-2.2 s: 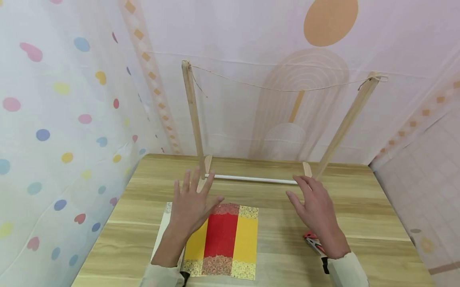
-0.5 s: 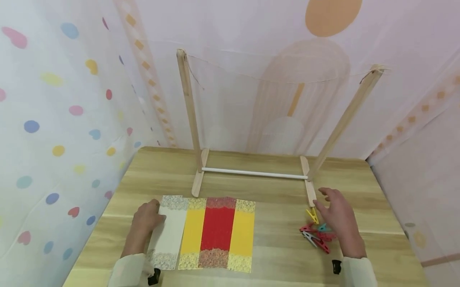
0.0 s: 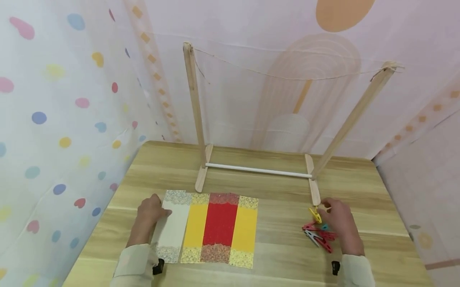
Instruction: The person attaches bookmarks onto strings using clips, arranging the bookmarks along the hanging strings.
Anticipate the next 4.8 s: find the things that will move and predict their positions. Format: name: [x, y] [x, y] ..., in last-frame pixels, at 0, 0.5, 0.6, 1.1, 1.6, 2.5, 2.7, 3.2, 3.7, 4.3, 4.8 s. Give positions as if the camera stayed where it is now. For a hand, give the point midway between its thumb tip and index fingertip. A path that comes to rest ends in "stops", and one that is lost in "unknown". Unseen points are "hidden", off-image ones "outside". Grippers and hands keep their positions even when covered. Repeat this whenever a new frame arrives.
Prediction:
cream bookmark with patterned ends: [168, 226] [169, 225] [169, 225] [173, 223] [176, 220] [176, 220] [173, 221] [173, 217] [169, 210] [172, 197] [183, 179]
yellow clothespin: [316, 214] [316, 212] [315, 212] [315, 212] [315, 212] [316, 213] [316, 211] [318, 205] [315, 202] [311, 194] [312, 186]
left hand: [156, 208] [153, 206] [151, 205] [154, 206] [155, 207] [155, 208] [155, 205] [154, 200] [149, 193] [150, 180] [159, 163]
right hand: [308, 205] [303, 217] [303, 215] [305, 215] [305, 214] [305, 215] [306, 215] [304, 203] [304, 198] [302, 191] [302, 182]

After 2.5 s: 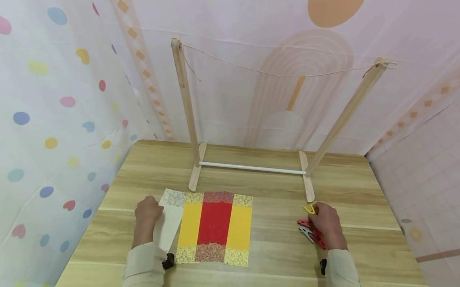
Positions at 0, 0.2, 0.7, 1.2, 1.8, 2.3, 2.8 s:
cream bookmark with patterned ends: [165, 225] [161, 225] [158, 219] [153, 212] [156, 199] [167, 178] [178, 163]
yellow clothespin: [310, 210] [311, 208] [312, 202] [309, 199] [305, 192] [305, 183] [301, 163]
left hand: [148, 209] [148, 205] [147, 201] [142, 194] [142, 180] [151, 163] [160, 150]
right hand: [299, 212] [300, 212] [299, 200] [298, 195] [296, 188] [296, 180] [292, 163]

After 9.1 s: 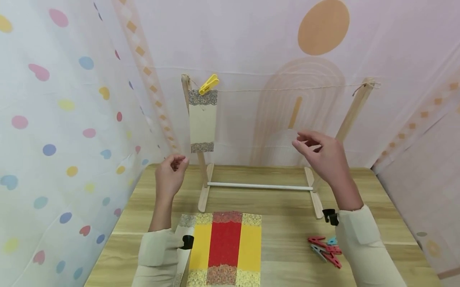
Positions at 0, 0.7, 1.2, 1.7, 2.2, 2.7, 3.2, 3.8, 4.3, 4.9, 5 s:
cream bookmark with patterned ends: [183, 249] [183, 249] [183, 249] [185, 245] [185, 245] [184, 244] [181, 241] [179, 237] [179, 227] [195, 203] [197, 199]
light blue clothespin: [333, 242] [333, 242] [333, 242] [333, 242] [333, 242] [334, 235] [331, 228] [328, 209] [328, 204] [323, 192] [322, 190]
left hand: [176, 159] [169, 189] [173, 206] [172, 218] [170, 224] [172, 226] [167, 223] [164, 217] [164, 204] [174, 182] [176, 178]
right hand: [283, 138] [305, 166] [309, 196] [319, 217] [322, 228] [325, 235] [323, 229] [322, 211] [321, 204] [318, 194] [317, 191]

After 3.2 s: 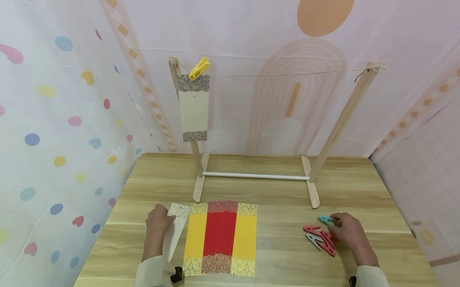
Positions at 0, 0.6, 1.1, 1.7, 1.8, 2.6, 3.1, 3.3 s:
cream bookmark with patterned ends: [173, 234] [171, 230] [170, 222] [185, 197] [187, 193] [205, 163] [214, 146] [215, 141]
light blue clothespin: [326, 220] [324, 202] [324, 196] [320, 185] [318, 183] [314, 160] [318, 128] [311, 119]
left hand: [161, 214] [157, 208] [157, 195] [167, 173] [169, 170] [186, 140] [194, 124] [195, 118]
right hand: [318, 220] [318, 202] [317, 195] [315, 185] [314, 183] [312, 158] [317, 128] [310, 118]

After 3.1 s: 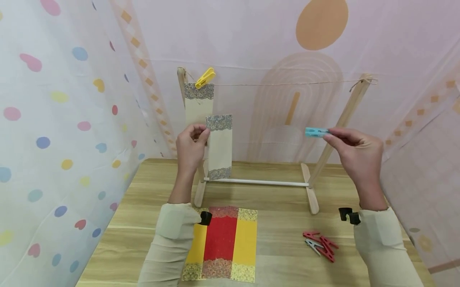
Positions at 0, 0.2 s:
light blue clothespin: [316, 132] [309, 123]
right hand: [315, 133] [309, 125]

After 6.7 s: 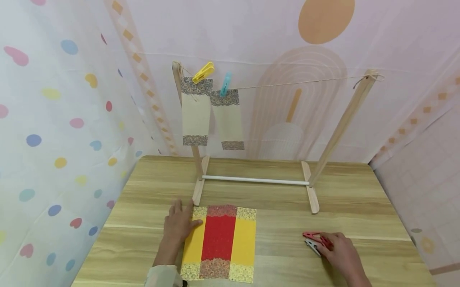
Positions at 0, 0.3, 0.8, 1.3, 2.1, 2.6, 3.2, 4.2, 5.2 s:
yellow bookmark with patterned ends: [194, 242] [194, 242] [194, 242] [194, 242] [192, 242] [191, 240] [190, 225] [222, 188] [235, 164]
red clothespin: [326, 242] [326, 241] [328, 243] [328, 241] [336, 233] [332, 233] [333, 227] [338, 207] [336, 146]
left hand: [186, 211] [186, 211] [184, 213] [182, 214] [177, 213] [174, 208] [173, 193] [202, 161] [217, 136]
right hand: [307, 238] [310, 238] [313, 241] [314, 238] [323, 232] [322, 231] [326, 226] [333, 206] [331, 147]

